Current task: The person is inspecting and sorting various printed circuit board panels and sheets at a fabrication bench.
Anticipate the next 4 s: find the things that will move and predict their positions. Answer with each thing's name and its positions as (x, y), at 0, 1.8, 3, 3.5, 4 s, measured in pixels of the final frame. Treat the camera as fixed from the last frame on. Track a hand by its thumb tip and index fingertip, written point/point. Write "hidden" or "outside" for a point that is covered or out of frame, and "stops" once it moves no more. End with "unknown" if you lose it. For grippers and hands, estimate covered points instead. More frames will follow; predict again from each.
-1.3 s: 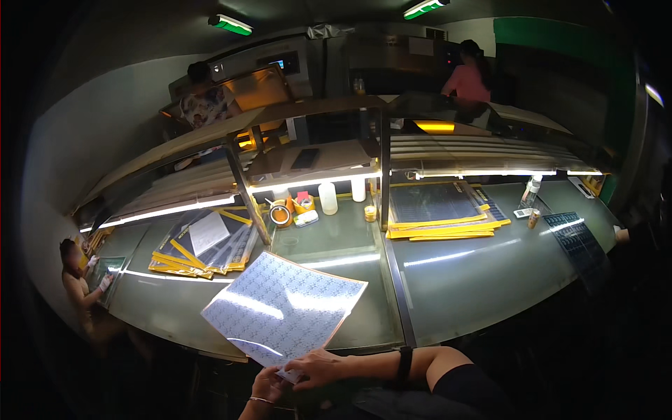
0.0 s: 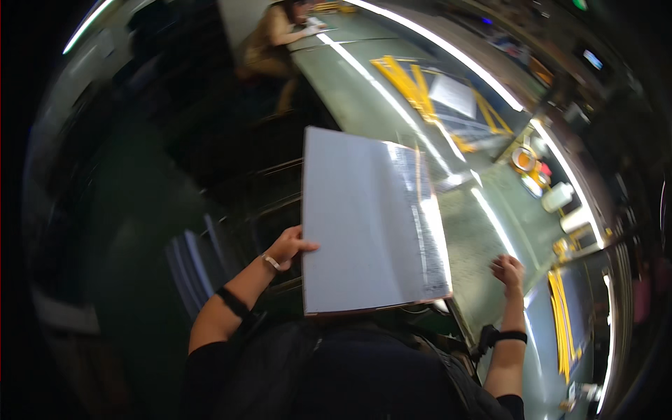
pale blue circuit board panel: (370, 223) (196, 255) (197, 262) (217, 255) (217, 255)
transparent patterned film sheet: (502, 215) hidden hidden hidden (475, 275)
pale blue circuit board panel: hidden (191, 271) (191, 271) (204, 272) (168, 241)
left hand: (317, 246)/(321, 232) (209, 280)/(208, 272) (219, 282)/(209, 279) (213, 285)/(210, 284) (151, 250)/(148, 250)

